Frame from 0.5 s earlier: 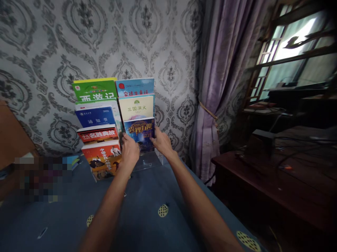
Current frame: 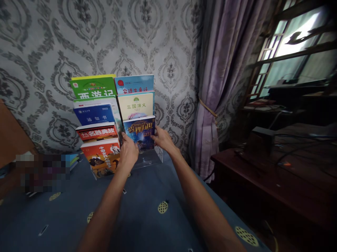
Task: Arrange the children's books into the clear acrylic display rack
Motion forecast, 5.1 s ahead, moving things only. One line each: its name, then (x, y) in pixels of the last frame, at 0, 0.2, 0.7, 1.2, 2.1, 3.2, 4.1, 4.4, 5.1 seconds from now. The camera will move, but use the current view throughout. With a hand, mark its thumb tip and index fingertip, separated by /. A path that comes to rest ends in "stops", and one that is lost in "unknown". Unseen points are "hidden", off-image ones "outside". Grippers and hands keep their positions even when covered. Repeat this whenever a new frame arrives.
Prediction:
thin black book with pink and colorful pictures: (41, 176) (41, 176) (41, 176) (41, 176) (41, 176) (41, 176) (44, 178) (44, 186) (69, 243)
left hand: (134, 143)/(123, 131) (134, 143)/(122, 132) (135, 143)/(123, 131) (136, 142)/(125, 131) (138, 142)/(129, 130) (77, 179)/(81, 177) (50, 187)/(47, 180) (45, 201)/(50, 195) (98, 228)/(103, 219)
right hand: (152, 136)/(151, 129) (152, 135)/(150, 130) (152, 135)/(151, 130) (155, 132)/(153, 126) (162, 127)/(157, 123) (103, 160)/(95, 159) (93, 219)/(91, 220) (87, 213)/(84, 214) (97, 203)/(84, 202)

